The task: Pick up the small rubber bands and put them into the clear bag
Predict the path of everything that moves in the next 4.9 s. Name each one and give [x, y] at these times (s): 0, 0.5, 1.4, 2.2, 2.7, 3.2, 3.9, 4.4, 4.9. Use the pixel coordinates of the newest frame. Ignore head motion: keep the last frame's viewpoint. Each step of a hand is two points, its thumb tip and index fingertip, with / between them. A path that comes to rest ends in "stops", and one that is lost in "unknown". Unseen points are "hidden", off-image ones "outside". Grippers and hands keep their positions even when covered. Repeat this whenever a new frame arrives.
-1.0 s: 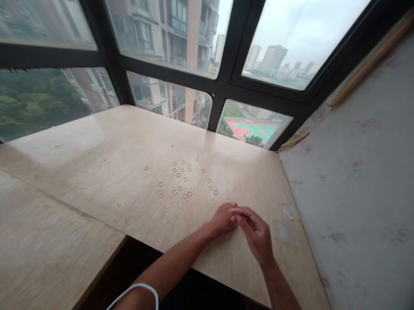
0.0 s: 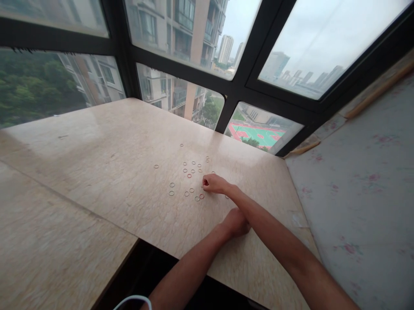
yellow rubber band: [203, 184] [222, 188] [308, 236] hidden hidden hidden hidden hidden hidden
yellow rubber band: [199, 165] [199, 165] [199, 165] [199, 165] [199, 165] [199, 167] [251, 186] [296, 226] hidden
left hand: [250, 221]/[254, 225] [248, 220]/[252, 219] [251, 217]/[254, 220] [222, 188]/[221, 184] [202, 171]/[201, 172] [202, 169]/[201, 171] [257, 186]/[253, 189] [299, 226]/[298, 230] [278, 219]/[280, 219]
right hand: [206, 187]/[205, 188] [224, 187]/[224, 189] [311, 236]/[309, 237] [295, 254]/[291, 252] [286, 254]/[282, 252] [287, 253]/[283, 251] [286, 249]/[282, 250] [289, 248]/[286, 249] [290, 245]/[286, 248]

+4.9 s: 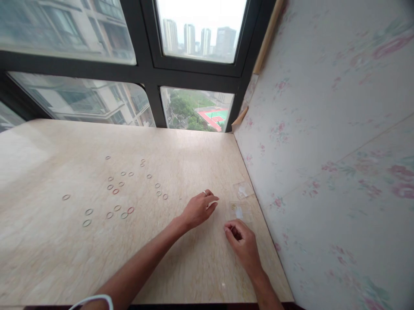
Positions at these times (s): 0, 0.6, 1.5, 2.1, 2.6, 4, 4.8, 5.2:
yellow rubber band: [143, 160] [143, 160] [143, 160] [153, 162] [165, 168] [239, 201] hidden hidden
left hand: [215, 203]/[220, 201] [188, 208]/[188, 211] [191, 213]/[198, 206] [189, 210]/[197, 206] [188, 209]/[196, 206] [188, 201]/[190, 203] [183, 201]/[189, 203] [170, 209]/[178, 208]
right hand: [227, 227]/[225, 230] [213, 229]/[215, 230] [142, 161]/[142, 161] [153, 163]/[154, 164] [166, 169]/[165, 170] [240, 201]/[238, 199] [216, 243]/[210, 241] [216, 243]/[213, 239]

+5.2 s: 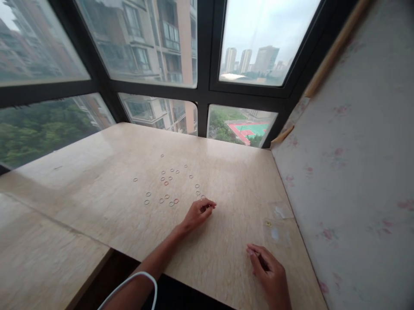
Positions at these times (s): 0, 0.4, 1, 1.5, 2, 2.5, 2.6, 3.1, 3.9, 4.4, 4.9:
yellow rubber band: [167, 196] [167, 196] [167, 199] [169, 196] [229, 202] [274, 220] [275, 220] hidden hidden hidden hidden
left hand: [210, 207]/[216, 208] [161, 197]/[163, 193] [165, 199]/[165, 201] [168, 197]/[168, 198] [231, 202]/[226, 199] [274, 219]/[274, 220] [274, 219]/[276, 220] [243, 210]/[247, 210] [217, 210]/[222, 209] unknown
right hand: [250, 251]/[247, 248] [250, 255]/[248, 250] [250, 255]/[248, 250] [250, 254]/[247, 250] [252, 251]/[245, 248] [253, 251]/[246, 246] [253, 252]/[245, 247] [252, 250]/[245, 247] [228, 224]/[228, 221] [176, 200]/[176, 201] [183, 200]/[181, 201]

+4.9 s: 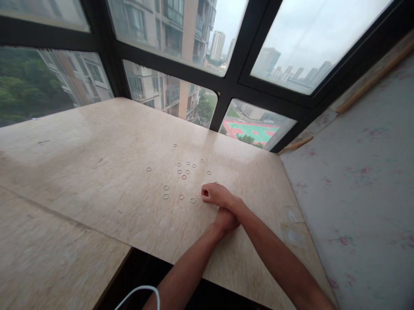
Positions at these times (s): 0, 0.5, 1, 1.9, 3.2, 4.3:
red rubber band: [202, 196] [257, 201] [313, 231] hidden hidden hidden
red rubber band: [223, 195] [223, 195] [223, 195] [223, 195] [228, 194] [298, 224]
left hand: [239, 212]/[243, 208] [241, 209]/[245, 210] [242, 207]/[244, 208] [242, 211]/[245, 211] [232, 193]/[229, 197] [300, 223]/[300, 226]
right hand: [205, 197]/[204, 199] [261, 200]/[260, 201] [318, 232]/[315, 233] [291, 254]/[287, 247] [279, 254]/[272, 251] [286, 251]/[282, 252]

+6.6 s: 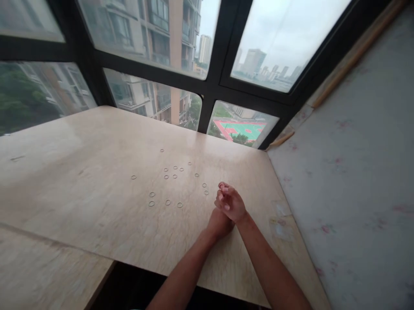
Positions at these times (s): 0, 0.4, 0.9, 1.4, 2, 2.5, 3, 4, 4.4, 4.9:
red rubber band: [221, 185] [256, 203] [298, 231] hidden hidden hidden hidden hidden hidden hidden
dark rubber band: [166, 177] [166, 177] [166, 177] [166, 177] [166, 177] [166, 177] [168, 180] [289, 222] [289, 220] hidden
left hand: [232, 215]/[236, 210] [235, 214]/[236, 217] [235, 213]/[236, 214] [235, 212]/[236, 214] [209, 207]/[212, 209] [167, 179]/[165, 179] [169, 177]/[167, 181] [288, 221]/[288, 224] [290, 220]/[290, 224] [248, 209]/[251, 208]
right hand: [223, 190]/[223, 189] [257, 204]/[255, 205] [300, 228]/[297, 230] [288, 234]/[283, 233] [269, 244]/[265, 241] unknown

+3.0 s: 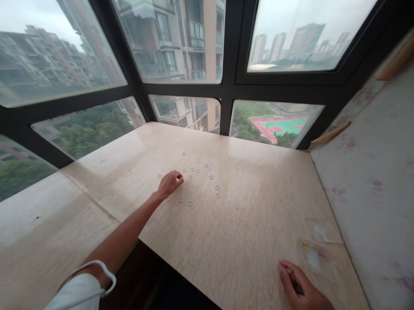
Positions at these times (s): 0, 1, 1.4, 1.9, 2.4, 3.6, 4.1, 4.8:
dark rubber band: [183, 179] [322, 249] [329, 247] hidden hidden hidden hidden hidden
dark rubber band: [183, 154] [183, 154] [183, 154] [183, 154] [183, 154] [185, 158] [204, 164] [239, 197]
left hand: [183, 177]/[182, 180] [318, 246]/[318, 251] [327, 247]/[331, 254] [261, 219]/[267, 219] [229, 217]/[236, 216] [234, 218]/[240, 218] [228, 213]/[235, 211] [228, 208]/[233, 208]
right hand: [280, 271]/[278, 264] [285, 266]/[278, 263] [286, 268]/[278, 264] [290, 266]/[282, 261] [276, 258]/[276, 258] [184, 162]/[185, 158] [204, 166]/[201, 164] [241, 202]/[240, 192]

